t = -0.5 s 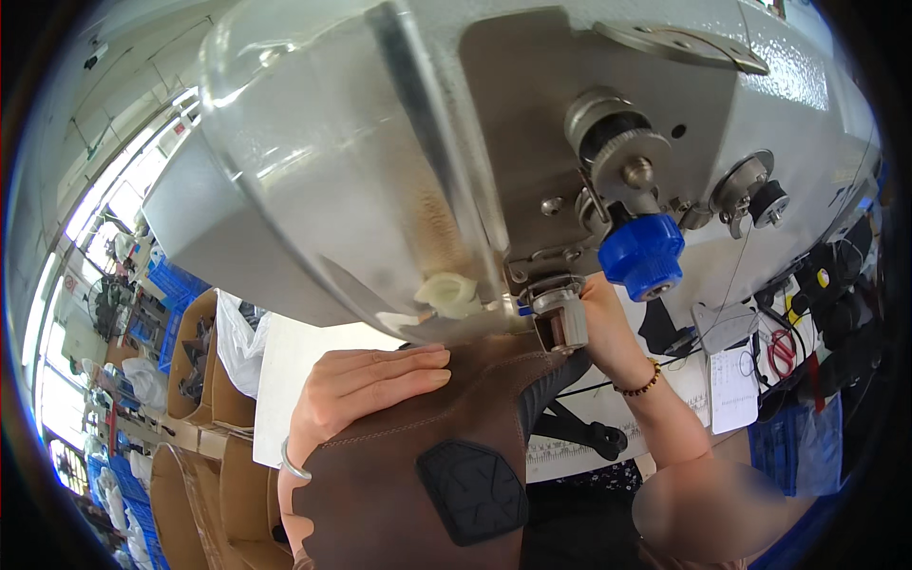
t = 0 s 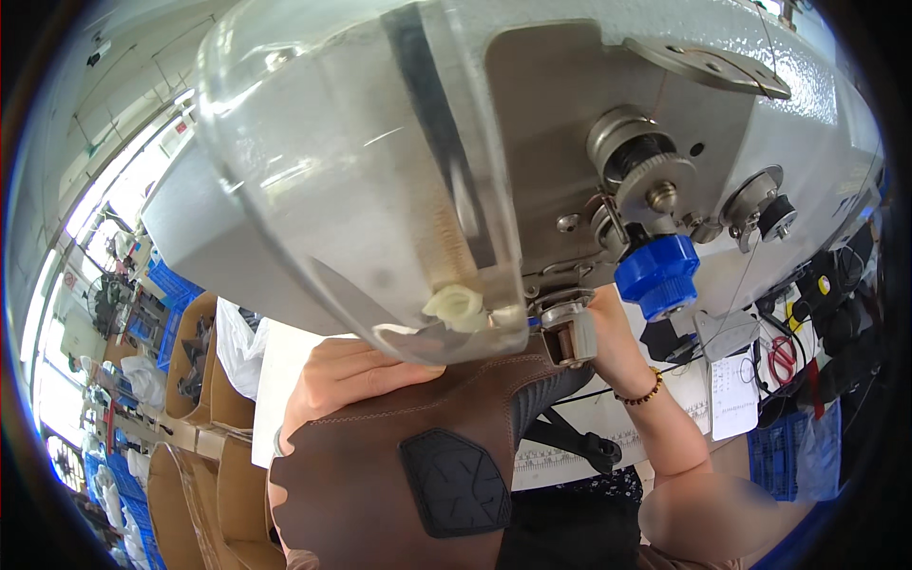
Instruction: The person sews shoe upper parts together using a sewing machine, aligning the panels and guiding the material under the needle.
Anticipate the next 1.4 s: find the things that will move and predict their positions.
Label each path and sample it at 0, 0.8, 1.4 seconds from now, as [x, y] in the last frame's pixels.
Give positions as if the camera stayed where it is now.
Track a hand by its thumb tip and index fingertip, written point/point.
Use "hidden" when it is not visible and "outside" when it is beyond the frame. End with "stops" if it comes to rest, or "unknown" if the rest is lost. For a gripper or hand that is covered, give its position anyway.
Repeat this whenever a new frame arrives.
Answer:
brown leather shoe upper with black patch: [408, 447] [387, 426] [402, 447]
left hand: [403, 415]/[431, 366] [402, 381]/[432, 349] [396, 400]/[429, 371]
right hand: [543, 299]/[534, 315] [546, 296]/[533, 311] [546, 307]/[554, 328]

